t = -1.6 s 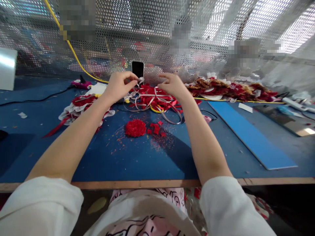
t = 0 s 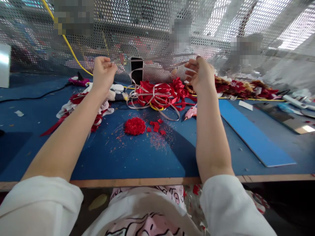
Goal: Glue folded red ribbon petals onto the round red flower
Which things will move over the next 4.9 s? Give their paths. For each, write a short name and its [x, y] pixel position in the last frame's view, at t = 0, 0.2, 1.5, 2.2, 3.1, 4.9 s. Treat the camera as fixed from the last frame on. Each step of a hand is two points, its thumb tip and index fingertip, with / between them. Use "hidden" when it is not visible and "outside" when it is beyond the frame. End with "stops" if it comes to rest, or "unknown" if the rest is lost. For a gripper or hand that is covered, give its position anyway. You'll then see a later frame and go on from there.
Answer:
thin silver-grey ribbon: [153, 71] [153, 88] [154, 78] [133, 82] [161, 75] [144, 118]
right hand: [195, 58]/[187, 63] [182, 69]/[179, 73] [190, 65]/[183, 72] [137, 98]/[134, 80] [161, 76]/[160, 81] [137, 84]/[141, 81]

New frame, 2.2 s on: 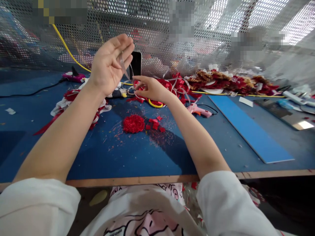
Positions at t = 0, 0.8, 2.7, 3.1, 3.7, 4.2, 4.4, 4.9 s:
thin silver-grey ribbon: [131, 77] [160, 70] [143, 115] [142, 115] [144, 115] [131, 101] [129, 100] [108, 75]
left hand: [123, 69]/[128, 39] [131, 97]/[136, 90] [135, 112]/[139, 111] [134, 112]/[140, 112] [136, 112]/[137, 112] [132, 87]/[132, 84] [135, 76]/[133, 73] [100, 14]/[92, 13]
right hand: [135, 94]/[131, 75] [160, 71]/[159, 77] [135, 80]/[139, 77] [136, 80]/[140, 77] [136, 74]/[143, 71] [140, 102]/[140, 98] [133, 103]/[138, 86] [141, 102]/[136, 85]

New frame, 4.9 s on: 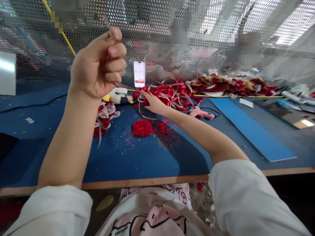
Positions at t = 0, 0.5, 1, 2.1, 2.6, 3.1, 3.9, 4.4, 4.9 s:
thin silver-grey ribbon: [125, 87] [138, 105] [155, 95] [152, 100] [151, 93] [145, 111] [149, 30] [176, 34] [210, 40]
left hand: [123, 41]/[117, 41] [145, 97]/[145, 96] [155, 100]/[154, 95] [137, 84]/[142, 85] [142, 77]/[143, 74] [152, 101]/[151, 97] [160, 115]/[163, 109] [161, 109]/[160, 109] [158, 102]/[155, 105]
right hand: [147, 107]/[141, 91] [144, 106]/[142, 93] [162, 90]/[157, 97] [165, 115]/[165, 115] [157, 108]/[159, 105] [146, 98]/[142, 94] outside unknown

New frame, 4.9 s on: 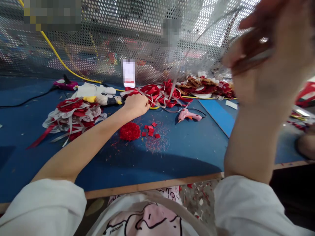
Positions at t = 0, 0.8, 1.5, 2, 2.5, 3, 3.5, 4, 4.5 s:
thin silver-grey ribbon: [192, 47] [133, 89] [135, 103] [137, 109] [147, 114] stops
scissors with yellow and red handles: [154, 106] [154, 106] [154, 106] [154, 106] [146, 86] [145, 89] [142, 85] stops
tangle of red satin ribbon: [155, 94] [155, 94] [155, 94] [155, 94] [145, 96] [145, 95] [140, 93] [141, 96] [136, 94]
left hand: [147, 104]/[144, 107] [104, 54]/[104, 58] [119, 89]/[121, 86] [134, 102]/[136, 104] [144, 89]/[142, 83] [140, 87]/[140, 86] [136, 82]/[137, 80] [137, 84]/[139, 83] [135, 82]/[137, 81]
right hand: outside/[205, 54] [189, 98]/[186, 95] [182, 106]/[179, 106] [158, 103]/[156, 103] [152, 86]/[149, 86] [150, 100]/[151, 98] [149, 92]/[151, 89] [148, 88]/[149, 93] [142, 92]/[146, 91]

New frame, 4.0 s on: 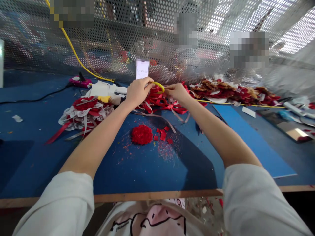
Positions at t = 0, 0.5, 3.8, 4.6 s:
scissors with yellow and red handles: [157, 88] [155, 86] hidden [177, 104]
left hand: [152, 85]/[154, 84] [150, 83]/[153, 82] [145, 94]/[141, 89] [177, 90]/[173, 98]

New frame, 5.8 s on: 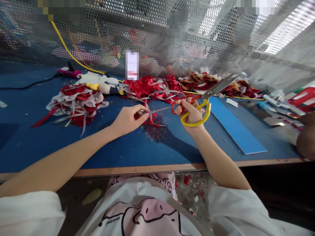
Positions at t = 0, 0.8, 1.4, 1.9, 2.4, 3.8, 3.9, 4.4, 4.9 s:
thin silver-grey ribbon: [160, 110] [151, 98] [162, 118] [165, 116] [167, 125] [157, 127] [155, 132] [158, 136] [160, 128]
scissors with yellow and red handles: [205, 100] [224, 98] [200, 101] [212, 97] [204, 98] [190, 103] [189, 103] [187, 103] [187, 103]
left hand: [148, 116]/[148, 114] [118, 95]/[119, 92] [156, 121]/[157, 120] [147, 129]/[148, 129] [158, 137]/[162, 125] [157, 127]/[157, 124] [152, 122]/[155, 119] [137, 116]/[140, 111] [160, 127]/[158, 116]
right hand: [181, 100]/[188, 103] [196, 94]/[203, 98] [173, 107]/[183, 109] [186, 98]/[194, 102] [180, 101]/[189, 104] [169, 107]/[177, 110] [169, 107]/[176, 110] [167, 109]/[175, 111] [166, 108]/[175, 110]

